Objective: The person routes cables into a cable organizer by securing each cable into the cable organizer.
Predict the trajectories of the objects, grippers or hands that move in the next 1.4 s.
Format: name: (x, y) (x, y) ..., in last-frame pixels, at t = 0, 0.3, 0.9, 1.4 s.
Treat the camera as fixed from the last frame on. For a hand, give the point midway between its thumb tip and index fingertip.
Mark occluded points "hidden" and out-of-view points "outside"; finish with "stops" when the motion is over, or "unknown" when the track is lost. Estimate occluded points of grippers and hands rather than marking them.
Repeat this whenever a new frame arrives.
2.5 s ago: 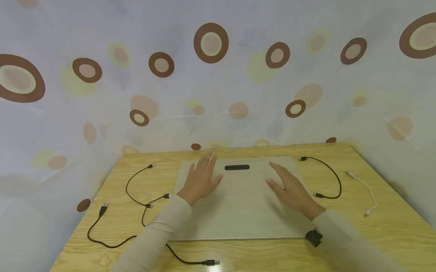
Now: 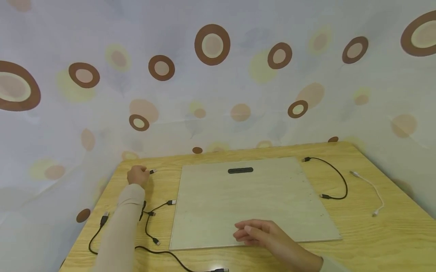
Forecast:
right hand: (245, 223) (247, 226) (246, 231) (247, 234)

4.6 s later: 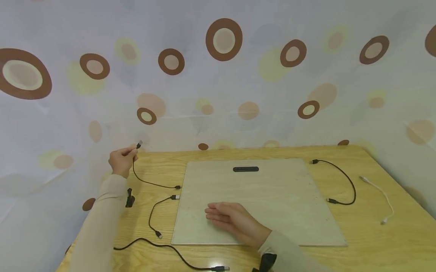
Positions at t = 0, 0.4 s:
right hand: (217, 201) (204, 187)

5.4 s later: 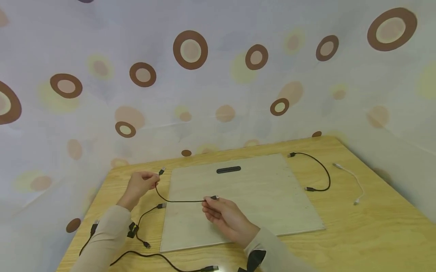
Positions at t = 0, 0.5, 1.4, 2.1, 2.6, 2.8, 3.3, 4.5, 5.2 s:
thin black USB cable: (172, 202) (191, 204) (217, 208) (235, 202) (237, 198) (238, 197) (239, 195) (237, 196) (236, 196)
left hand: (167, 175) (181, 177) (207, 182) (221, 173) (224, 170) stops
right hand: (211, 196) (232, 201) (257, 201) (267, 201) (268, 201) (267, 201) (265, 201) stops

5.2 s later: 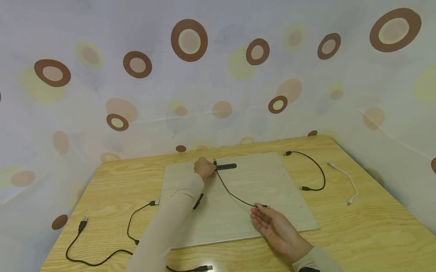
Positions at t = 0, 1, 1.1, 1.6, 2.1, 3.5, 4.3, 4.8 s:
left hand: (219, 167) (218, 165) (218, 165) (218, 165) (219, 166) (161, 183) (156, 199) (157, 199)
right hand: (260, 202) (262, 203) (262, 202) (263, 202) (263, 202) (233, 220) (215, 221) (213, 221)

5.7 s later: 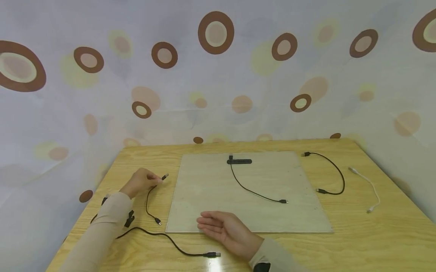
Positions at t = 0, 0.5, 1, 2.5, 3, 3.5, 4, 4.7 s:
short black USB cable: (147, 199) (147, 198) (146, 196) (150, 188) (152, 188) (156, 190) (158, 189) (167, 190)
left hand: (169, 179) (166, 175) (165, 171) (165, 163) (166, 162) (169, 164) (169, 163) (179, 166)
right hand: (211, 210) (206, 209) (201, 207) (178, 200) (178, 203) (173, 208) (176, 210) (193, 198)

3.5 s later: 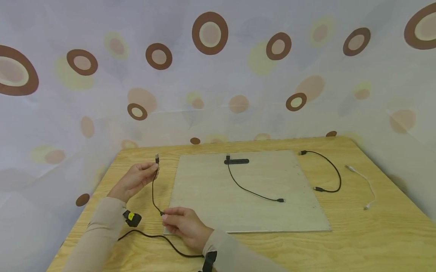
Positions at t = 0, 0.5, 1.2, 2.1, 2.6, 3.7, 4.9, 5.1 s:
short black USB cable: (153, 192) (154, 191) (164, 192) (195, 192) (217, 190) (242, 179) (241, 174) (242, 173)
left hand: (166, 165) (166, 165) (175, 167) (199, 168) (216, 170) (238, 161) stops
right hand: (170, 210) (173, 211) (190, 200) (224, 197) (248, 195) (267, 192) (261, 183) (262, 182)

